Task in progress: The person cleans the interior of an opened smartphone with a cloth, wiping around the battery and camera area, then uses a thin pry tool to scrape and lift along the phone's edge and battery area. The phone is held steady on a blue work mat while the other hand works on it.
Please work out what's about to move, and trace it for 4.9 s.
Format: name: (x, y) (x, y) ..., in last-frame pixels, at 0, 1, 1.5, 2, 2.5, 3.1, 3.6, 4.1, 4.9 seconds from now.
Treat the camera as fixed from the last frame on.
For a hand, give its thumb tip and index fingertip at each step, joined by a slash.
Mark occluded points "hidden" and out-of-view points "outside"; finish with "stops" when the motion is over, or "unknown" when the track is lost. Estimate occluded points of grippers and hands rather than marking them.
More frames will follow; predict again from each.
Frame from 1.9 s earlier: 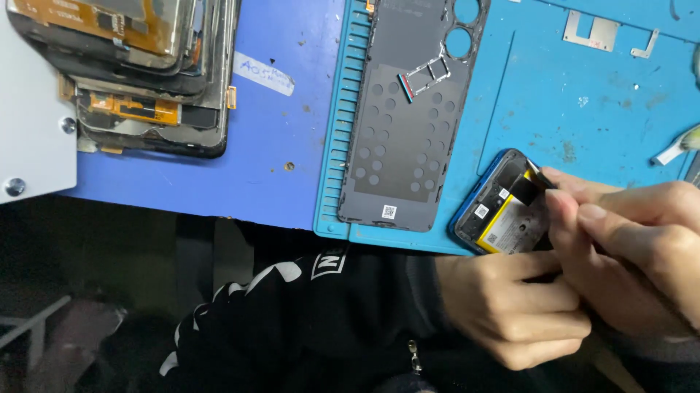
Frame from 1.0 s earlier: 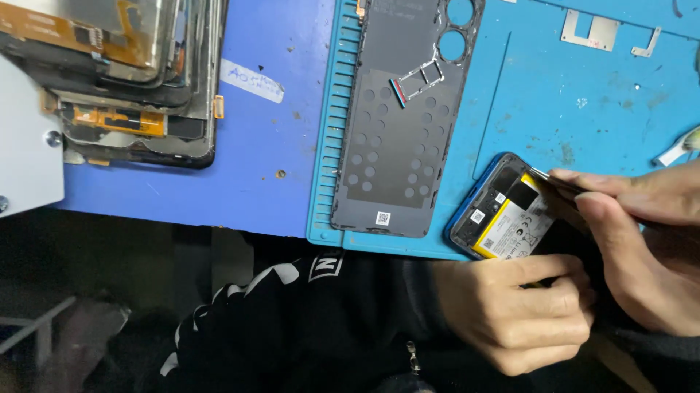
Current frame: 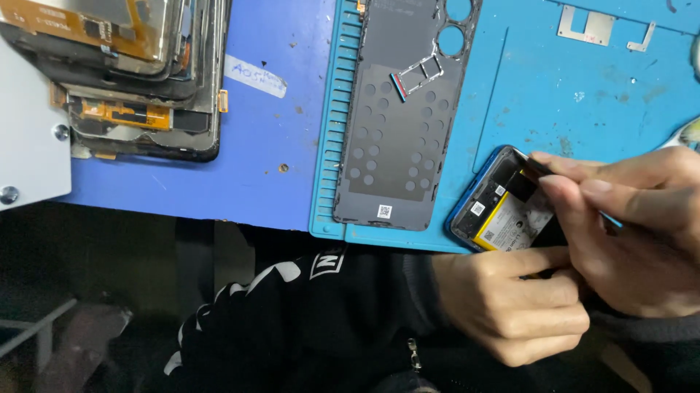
opened blue smartphone with yellow-edged battery: (536, 235) (538, 237) (540, 241) (557, 230) (568, 220) (545, 225) stops
thin black pry tool with metal blade: (596, 201) (582, 171) (573, 153) outside (674, 264) (671, 281) (668, 281) (670, 282) (672, 288)
left hand: (548, 330)/(542, 317) (554, 329)/(571, 304) (550, 331)/(551, 313) (570, 310)/(596, 296) (605, 288)/(640, 274) (573, 277)/(608, 279) (566, 283)/(602, 277) stops
right hand: (568, 191)/(571, 206) (572, 164)/(573, 146) (522, 152)/(536, 136) (650, 169)/(654, 156) (667, 260)/(641, 250) (646, 265)/(687, 260) (639, 266)/(674, 266) (645, 265)/(682, 262) (639, 269)/(673, 270)

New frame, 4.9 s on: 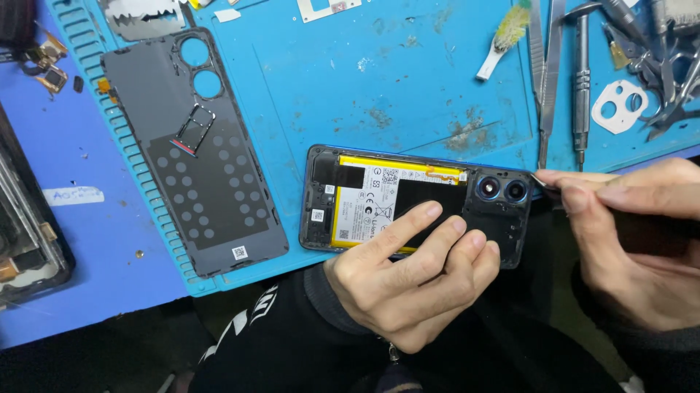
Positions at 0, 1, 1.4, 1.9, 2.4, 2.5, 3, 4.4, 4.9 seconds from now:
opened blue smartphone with yellow-edged battery: (417, 206) (428, 223) (422, 219) (422, 225) (423, 223) (424, 220) (430, 223) (432, 227) (420, 221)
thin black pry tool with metal blade: (619, 202) (612, 187) (607, 197) (602, 193) (600, 170) (604, 179) (608, 165) (616, 189) (619, 197)
left hand: (461, 258)/(492, 240) (483, 256)/(508, 235) (474, 254)/(496, 231) (468, 251)/(491, 227) (469, 245)/(494, 225) (470, 245)/(497, 223) (477, 244)/(506, 226) (478, 263)/(505, 242) (462, 262)/(492, 250)
right hand: (580, 192)/(612, 181) (580, 177)/(600, 172) (558, 183)/(588, 184) (579, 173)/(593, 174) (579, 158)/(580, 160) (576, 165)/(591, 168) (587, 150)/(586, 154) (579, 177)/(599, 170) (564, 188)/(585, 181)

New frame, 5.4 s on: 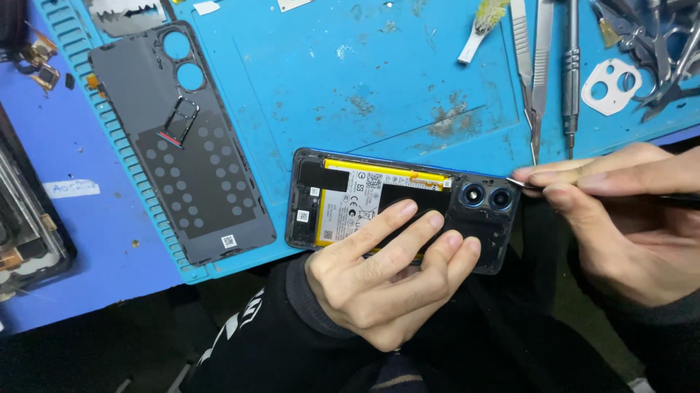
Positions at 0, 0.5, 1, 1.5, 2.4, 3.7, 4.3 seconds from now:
thin black pry tool with metal blade: (615, 195) (614, 203) (608, 200) (603, 202) (643, 185) (635, 190) (601, 193)
left hand: (446, 256)/(472, 239) (451, 257)/(473, 242) (448, 262)/(470, 243) (447, 269)/(465, 246) (443, 268)/(460, 248) (448, 268)/(466, 248) (444, 270)/(460, 246)
right hand: (562, 179)/(591, 179) (569, 188)/(604, 184) (565, 186)/(591, 173) (560, 187)/(586, 182) (639, 188)/(622, 184) (615, 183)/(588, 184) (564, 186)/(593, 171)

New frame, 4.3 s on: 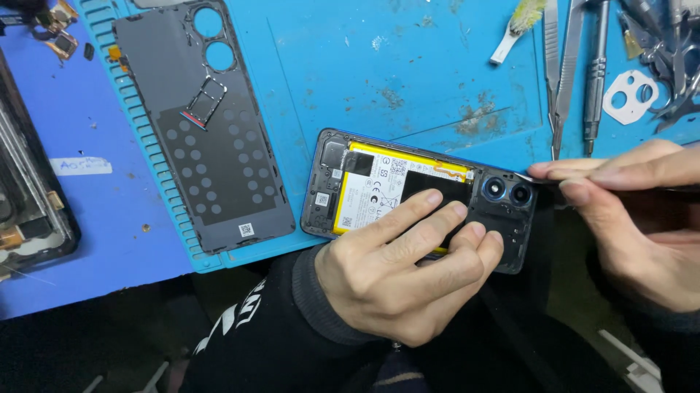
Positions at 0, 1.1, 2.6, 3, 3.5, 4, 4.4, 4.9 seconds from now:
opened blue smartphone with yellow-edged battery: (420, 201) (418, 213) (415, 227) (415, 227) (413, 245) (411, 266) (430, 287) (421, 262)
thin black pry tool with metal blade: (616, 188) (540, 188) (440, 158) (433, 157) (670, 106) (579, 185) (625, 214) (645, 164)
left hand: (470, 257)/(491, 232) (450, 282)/(462, 250) (452, 305)/(436, 295) (453, 307)/(441, 296) (443, 265)/(456, 254) (407, 305)/(447, 311) (424, 336)/(459, 329) (412, 284)/(446, 272)
right hand: (579, 181)/(609, 166) (488, 177)/(524, 162) (388, 152)/(397, 147) (390, 158)/(399, 149) (605, 95)/(638, 65) (534, 161)/(544, 137) (539, 186)/(581, 164) (553, 154)/(549, 133)

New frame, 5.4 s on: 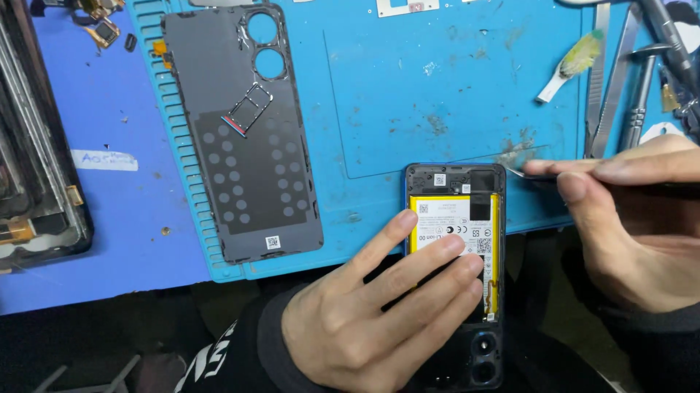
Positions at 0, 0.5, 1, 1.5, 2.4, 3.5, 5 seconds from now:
opened blue smartphone with yellow-edged battery: (455, 276) (453, 269) (447, 272) (453, 286) (452, 256) (451, 269) (414, 280)
thin black pry tool with metal blade: (610, 183) (600, 186) (570, 189) (580, 191) (546, 197) (557, 221) (628, 266)
left hand: (446, 316)/(473, 286) (438, 312)/(463, 274) (435, 322)/(458, 281) (441, 330)/(464, 294) (426, 295)/(467, 287) (434, 309)/(469, 305) (438, 323)/(466, 315)
right hand: (573, 174)/(599, 168) (568, 170)/(587, 179) (526, 182)/(549, 167) (522, 180)/(539, 175) (475, 199)/(493, 196) (479, 212)/(510, 211) (556, 225)/(606, 234)

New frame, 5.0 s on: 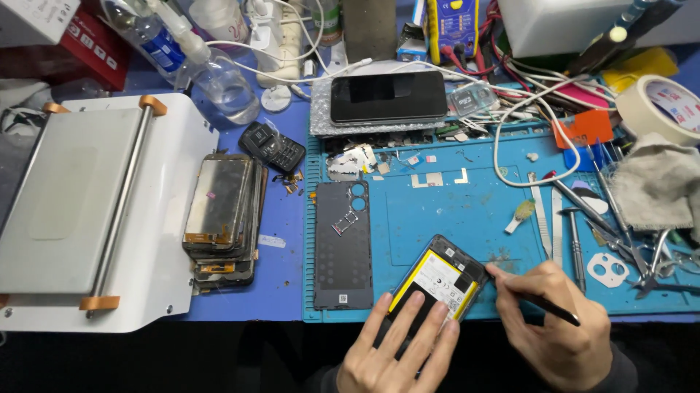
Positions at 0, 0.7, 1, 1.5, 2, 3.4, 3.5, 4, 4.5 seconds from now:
opened blue smartphone with yellow-edged battery: (423, 307) (485, 301) (486, 311) (468, 307) (460, 314) (458, 315) (458, 316) (458, 319) (459, 324)
thin black pry tool with metal blade: (535, 298) (638, 319) (608, 285) (609, 291) (599, 295) (567, 292) (607, 301) (543, 288) (535, 290)
left hand: (441, 341)/(452, 326) (472, 345)/(490, 324) (514, 356)/(532, 326) (483, 337)/(499, 306) (475, 328)/(487, 307) (482, 340)/(487, 315) (480, 341)/(486, 315) (480, 349)/(488, 316) (479, 356)/(484, 321)
right hand: (497, 280)/(511, 276) (574, 299)/(593, 290) (554, 273)/(574, 266) (562, 286)/(580, 273) (567, 294)/(577, 282) (546, 291)/(553, 280) (582, 302)/(572, 293) (519, 289)/(527, 278) (512, 282)/(518, 283)

